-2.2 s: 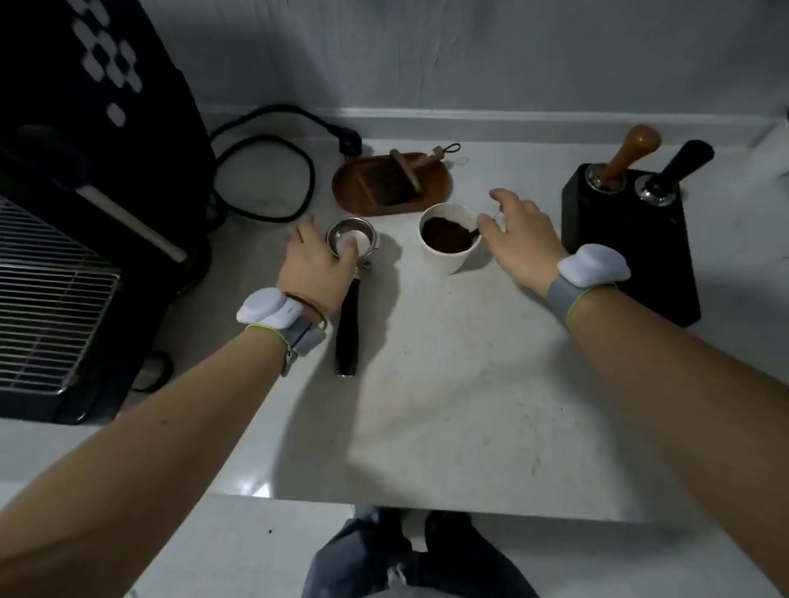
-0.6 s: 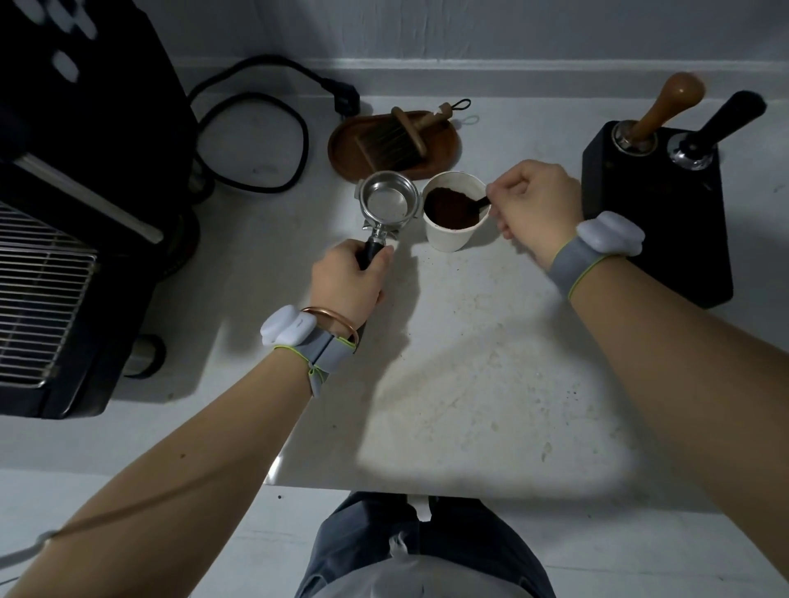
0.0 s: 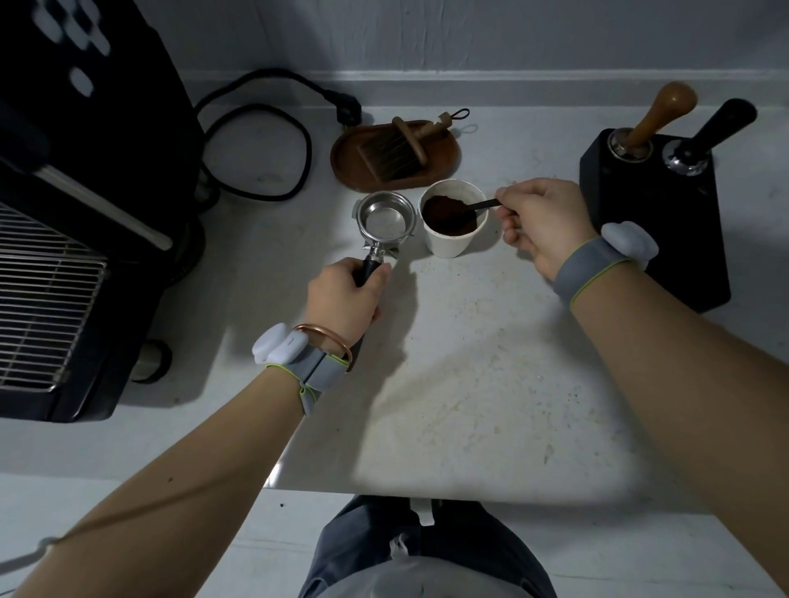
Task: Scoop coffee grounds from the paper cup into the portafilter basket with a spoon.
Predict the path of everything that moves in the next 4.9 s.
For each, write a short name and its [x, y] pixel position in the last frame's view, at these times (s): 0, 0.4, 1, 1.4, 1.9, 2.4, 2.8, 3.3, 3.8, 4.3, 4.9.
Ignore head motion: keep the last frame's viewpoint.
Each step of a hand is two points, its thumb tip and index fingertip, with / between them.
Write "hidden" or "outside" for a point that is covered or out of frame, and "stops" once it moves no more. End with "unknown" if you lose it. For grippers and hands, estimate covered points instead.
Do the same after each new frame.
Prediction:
steel portafilter with black handle: [374, 256] [383, 261] [386, 263] [383, 260] [379, 268] [379, 267] [383, 269] [388, 270] [388, 266] [382, 269] [379, 269]
small black plastic spoon: [478, 206] [484, 193] [426, 205] [483, 179] [477, 210] [475, 209] [477, 204] [456, 198] [457, 177] [479, 212] [475, 213]
left hand: [383, 259]/[377, 280] [389, 265]/[385, 288] [397, 265]/[391, 298] [391, 264]/[387, 293] [388, 272]/[384, 300] [387, 273]/[381, 300] [391, 275]/[385, 304] [396, 273]/[389, 304] [396, 269]/[390, 297] [387, 274]/[382, 299] [387, 273]/[378, 301]
right hand: [500, 195]/[498, 198] [515, 182]/[515, 187] [433, 200]/[435, 196] [504, 163]/[501, 166] [489, 197]/[481, 201] [494, 196]/[484, 197] [506, 200]/[504, 201] [489, 184]/[481, 189] [483, 167]/[480, 166] [488, 201]/[482, 208] [495, 201]/[485, 202]

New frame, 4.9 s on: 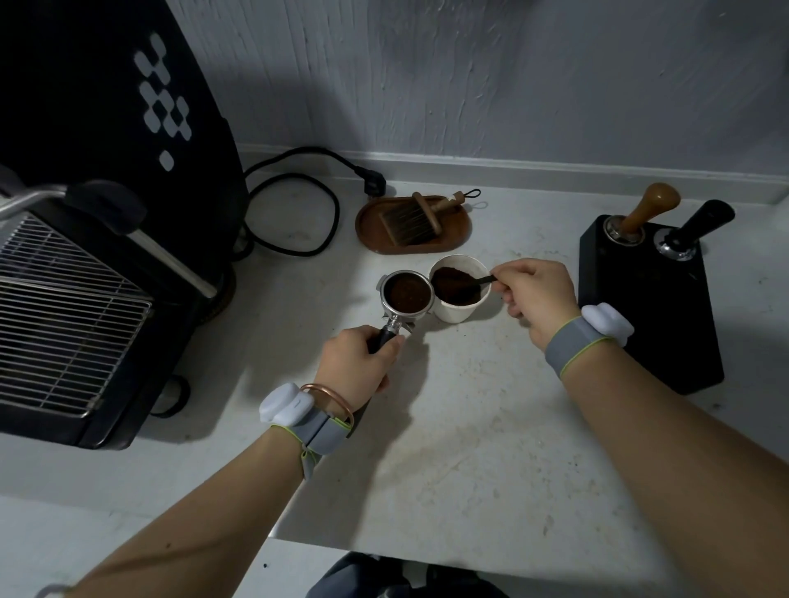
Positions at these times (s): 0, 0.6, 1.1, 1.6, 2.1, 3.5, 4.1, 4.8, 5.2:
steel portafilter with black handle: [392, 325] [397, 330] [400, 329] [399, 325] [392, 332] [393, 334] [392, 330] [390, 331] [397, 342]
small black plastic spoon: [482, 281] [491, 273] [451, 271] [452, 269] [471, 271] [479, 274] [428, 299] [484, 276] [490, 282]
left hand: [399, 330]/[389, 355] [404, 334]/[396, 360] [407, 334]/[399, 361] [407, 329]/[398, 356] [399, 336]/[389, 363] [401, 338]/[390, 364] [401, 335]/[392, 361] [397, 336]/[389, 363] [406, 348]/[395, 376]
right hand: [500, 272]/[491, 272] [516, 269]/[514, 271] [477, 258]/[474, 261] [473, 266]/[468, 261] [484, 265]/[479, 264] [508, 271]/[497, 269] [446, 305]/[436, 294] [499, 265]/[492, 269] [480, 277]/[487, 268]

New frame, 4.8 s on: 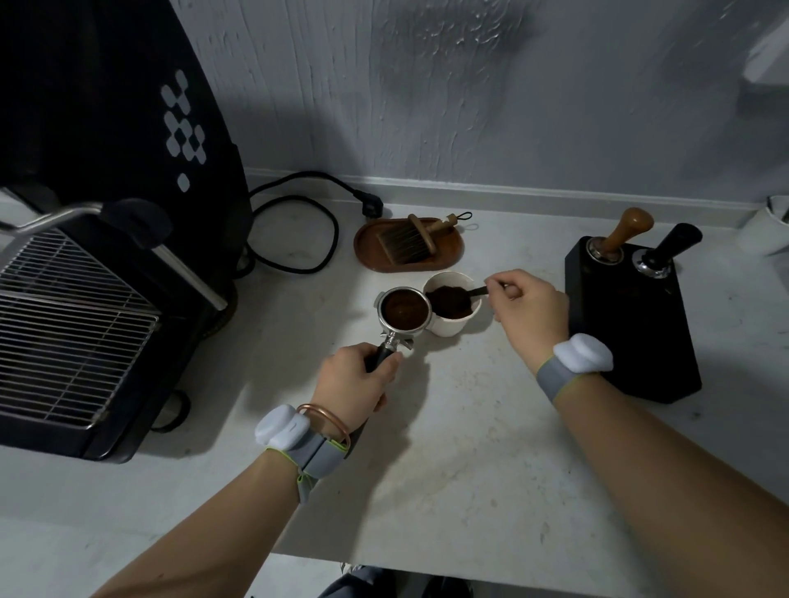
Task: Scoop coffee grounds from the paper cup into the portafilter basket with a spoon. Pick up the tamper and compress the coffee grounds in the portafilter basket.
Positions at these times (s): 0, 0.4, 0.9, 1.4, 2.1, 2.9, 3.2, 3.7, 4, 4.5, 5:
steel portafilter with black handle: [390, 343] [397, 353] [478, 361] [524, 351] [534, 351] [502, 380] [478, 389] [462, 403] [459, 404] [454, 397] [449, 415]
black-handled steel tamper: [666, 250] [666, 250] [666, 250] [664, 249] [697, 245] [550, 332] [520, 342] [495, 356] [493, 358] [487, 347] [475, 361]
left hand: [397, 348]/[389, 374] [406, 359]/[395, 386] [485, 368]/[474, 390] [531, 361]/[521, 381] [543, 359]/[529, 380] [508, 391]/[494, 411] [486, 399]/[468, 416] [469, 414]/[450, 427] [468, 418]/[451, 429] [467, 408]/[449, 420] [461, 422]/[444, 431]
right hand: [491, 281]/[485, 285] [474, 292]/[480, 284] [640, 254]/[654, 238] [664, 243]/[682, 219] [698, 232]/[715, 223] [543, 335]/[551, 304] [509, 349]/[522, 317] [477, 362]/[499, 332] [476, 363]/[497, 334] [468, 348]/[489, 320] [456, 361]/[474, 333]

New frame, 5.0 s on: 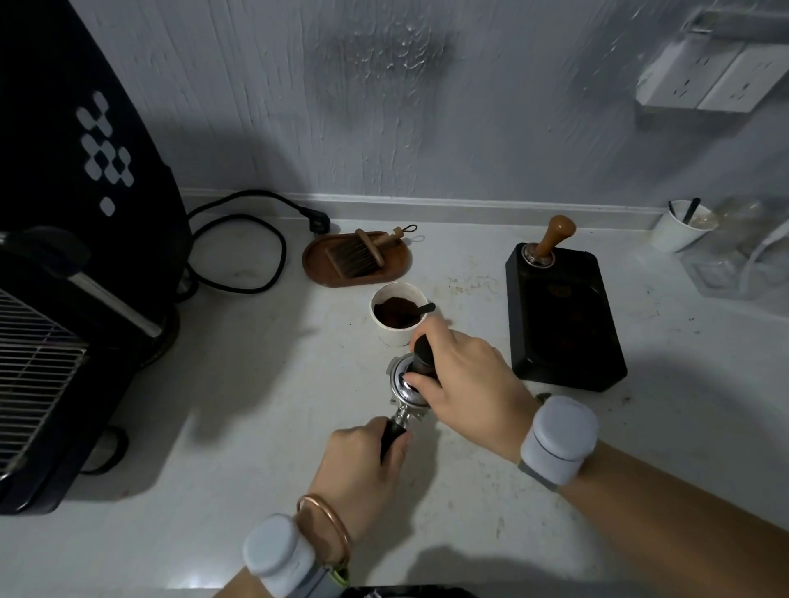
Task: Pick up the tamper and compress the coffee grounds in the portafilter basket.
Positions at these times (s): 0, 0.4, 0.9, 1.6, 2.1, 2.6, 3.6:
steel portafilter with black handle: [399, 419] [388, 401] [384, 382] [353, 321] [303, 309] [314, 335] [322, 336]
black-handled steel tamper: [420, 364] [408, 348] [410, 327] [503, 242] [614, 212] [597, 250] [585, 248]
left hand: [411, 425]/[395, 436] [399, 412]/[382, 426] [395, 389]/[380, 400] [362, 326]/[360, 351] [312, 310]/[318, 335] [319, 336]/[322, 364] [332, 338]/[320, 347]
right hand: [401, 365]/[416, 337] [391, 355]/[402, 326] [392, 335]/[403, 306] [483, 238]/[507, 217] [603, 203]/[624, 191] [591, 237]/[606, 234] [580, 249]/[599, 221]

